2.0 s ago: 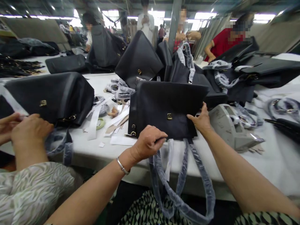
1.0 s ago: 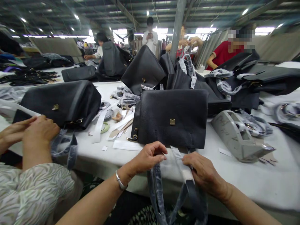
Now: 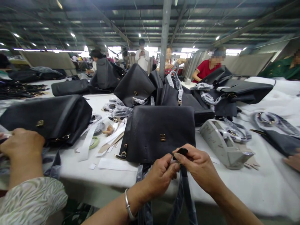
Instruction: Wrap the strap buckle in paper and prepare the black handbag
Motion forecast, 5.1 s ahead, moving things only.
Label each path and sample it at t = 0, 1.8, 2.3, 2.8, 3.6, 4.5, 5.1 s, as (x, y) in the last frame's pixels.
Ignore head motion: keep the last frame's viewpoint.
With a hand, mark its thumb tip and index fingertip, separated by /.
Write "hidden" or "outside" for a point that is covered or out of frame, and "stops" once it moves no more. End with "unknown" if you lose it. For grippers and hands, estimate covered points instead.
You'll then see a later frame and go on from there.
black handbag with plastic-wrapped handles: (160, 134) (159, 132) (161, 129) (161, 125) (165, 122) (165, 130) (171, 114)
white paper buckle wrap: (175, 159) hidden hidden hidden (162, 135) (161, 143) (168, 130)
right hand: (178, 154)/(176, 155) (164, 137)/(163, 130) (177, 135)/(175, 129) (183, 123)/(185, 124) (180, 119)/(191, 116) (183, 127)/(186, 127) (183, 113)/(190, 114)

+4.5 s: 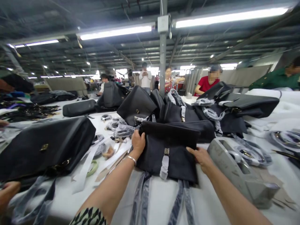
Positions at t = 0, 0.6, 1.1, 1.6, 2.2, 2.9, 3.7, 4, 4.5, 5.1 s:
black handbag with plastic-wrapped handles: (168, 151) (173, 132) (172, 128) (168, 135) stops
white paper buckle wrap: (165, 167) (171, 149) (171, 148) (170, 152) stops
left hand: (143, 133)/(141, 133) (146, 122)/(143, 122) (171, 168)/(173, 167) (171, 164)/(166, 171) (166, 168)/(168, 167) (175, 209)/(172, 194) outside outside outside outside
right hand: (187, 147)/(190, 148) (186, 131)/(193, 131) (188, 134)/(195, 131) outside outside outside (188, 176)/(196, 185) (190, 165)/(193, 171) (174, 180)/(175, 180) (154, 183)/(159, 184)

